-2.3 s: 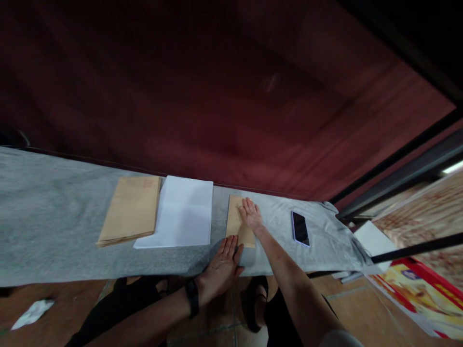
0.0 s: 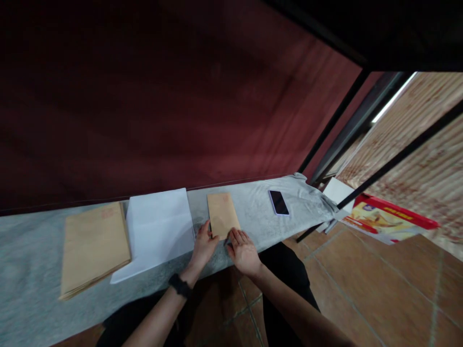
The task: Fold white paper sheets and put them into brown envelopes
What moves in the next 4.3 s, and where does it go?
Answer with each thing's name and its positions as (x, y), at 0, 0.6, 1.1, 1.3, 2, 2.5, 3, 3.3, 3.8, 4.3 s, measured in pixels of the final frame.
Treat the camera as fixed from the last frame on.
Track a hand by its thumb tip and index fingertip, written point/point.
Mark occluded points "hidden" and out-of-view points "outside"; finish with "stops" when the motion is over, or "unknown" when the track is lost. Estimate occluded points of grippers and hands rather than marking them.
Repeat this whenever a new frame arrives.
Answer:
brown envelope: (224, 215) (240, 199) (235, 209) (234, 210) (234, 210) (235, 215) (236, 212) (235, 213) (236, 206) (253, 201)
left hand: (217, 236)/(212, 219) (225, 223)/(223, 217) (236, 231)/(226, 217) (233, 233)/(227, 219) (237, 221)/(239, 212) (239, 203)/(239, 195) (245, 240)/(248, 226) (248, 253)/(247, 235) (249, 252)/(248, 234) (243, 246)/(241, 232)
right hand: (228, 247)/(228, 233) (248, 218)/(244, 224) (240, 228)/(235, 233) (244, 230)/(238, 234) (239, 245)/(238, 229) (242, 241)/(240, 228) (255, 233)/(253, 222) (251, 229)/(251, 225) (255, 219)/(256, 220) (268, 212)/(268, 211)

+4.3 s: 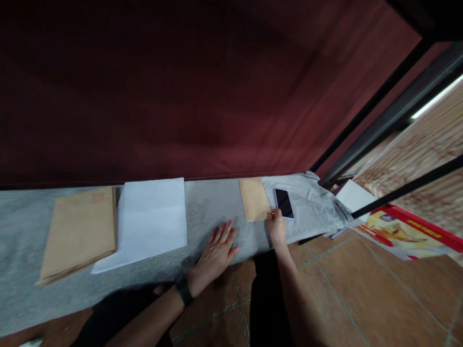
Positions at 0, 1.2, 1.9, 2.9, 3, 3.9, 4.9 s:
white paper sheet: (150, 219) (153, 219) (169, 215) (217, 218) stops
left hand: (236, 249)/(237, 233) (147, 206)/(143, 198) (151, 204)/(155, 196) (224, 232)/(225, 217) (217, 227)/(219, 213) (208, 222)/(210, 210) (213, 223)/(210, 208)
right hand: (270, 213)/(270, 212) (183, 232)/(190, 227) (200, 225)/(199, 225) (222, 224)/(219, 214) (214, 223)/(214, 212) (213, 227)/(211, 216) (204, 196)/(201, 188)

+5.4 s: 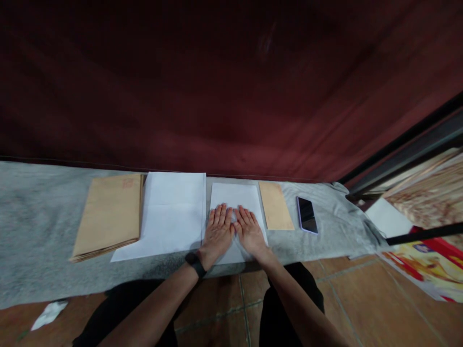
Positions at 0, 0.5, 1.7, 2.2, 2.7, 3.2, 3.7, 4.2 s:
white paper sheet: (236, 221) (236, 219) (235, 224) (243, 221) (257, 198) (237, 217) (235, 221) (235, 221)
left hand: (230, 225)/(231, 210) (238, 249)/(236, 229) (222, 253)/(223, 256) (221, 232)/(221, 230) (223, 219)/(221, 219) (213, 212)/(211, 216) (210, 215)/(209, 205) (242, 270)/(247, 244)
right hand: (237, 224)/(235, 212) (251, 249)/(253, 231) (270, 255)/(265, 252) (269, 248)/(266, 243) (294, 205)/(291, 203) (263, 212)/(265, 199) (246, 272)/(244, 245) (250, 268)/(246, 246)

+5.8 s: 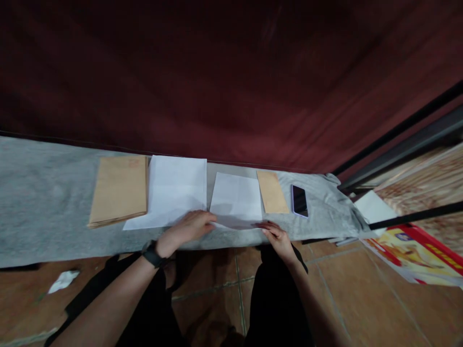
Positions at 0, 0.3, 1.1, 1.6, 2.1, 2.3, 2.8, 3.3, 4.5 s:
left hand: (213, 226)/(215, 228) (218, 218)/(215, 219) (216, 191)/(215, 194) (212, 192)/(210, 180) (213, 193)/(213, 188) (213, 193)/(215, 189) (235, 201)/(236, 189) (227, 195)/(225, 183) (233, 202)/(235, 191)
right hand: (263, 232)/(258, 228) (264, 228)/(260, 226) (260, 202)/(260, 196) (257, 194)/(256, 190) (243, 194)/(242, 184) (237, 199)/(237, 188) (241, 190)/(237, 184) (233, 192)/(235, 182) (234, 196)/(235, 186)

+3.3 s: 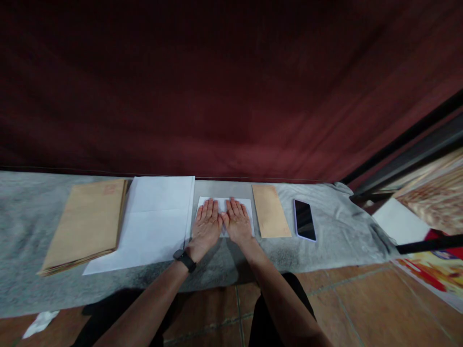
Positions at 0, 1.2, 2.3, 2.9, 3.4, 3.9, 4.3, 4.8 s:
left hand: (217, 218)/(215, 203) (224, 227)/(227, 212) (220, 221)/(222, 204) (219, 217)/(215, 203) (217, 217)/(211, 204) (219, 218)/(212, 204) (224, 225)/(222, 211) (218, 222)/(210, 207)
right hand: (224, 214)/(227, 202) (224, 220)/(226, 207) (226, 218)/(227, 206) (227, 216)/(231, 204) (232, 218)/(239, 204) (232, 224)/(238, 208) (229, 232)/(232, 216) (236, 232)/(240, 216)

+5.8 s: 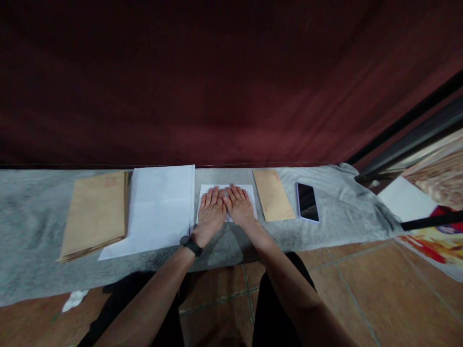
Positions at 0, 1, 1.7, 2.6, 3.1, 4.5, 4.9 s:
left hand: (222, 205)/(222, 192) (215, 204)/(209, 192) (210, 200)/(204, 189) (214, 199)/(209, 201) (217, 196)/(216, 194) (209, 206)/(205, 186) (207, 207)/(203, 186)
right hand: (225, 199)/(226, 190) (232, 200)/(239, 188) (237, 210)/(243, 195) (237, 210)/(244, 196) (216, 230)/(222, 200) (255, 213)/(252, 203) (257, 206)/(257, 206)

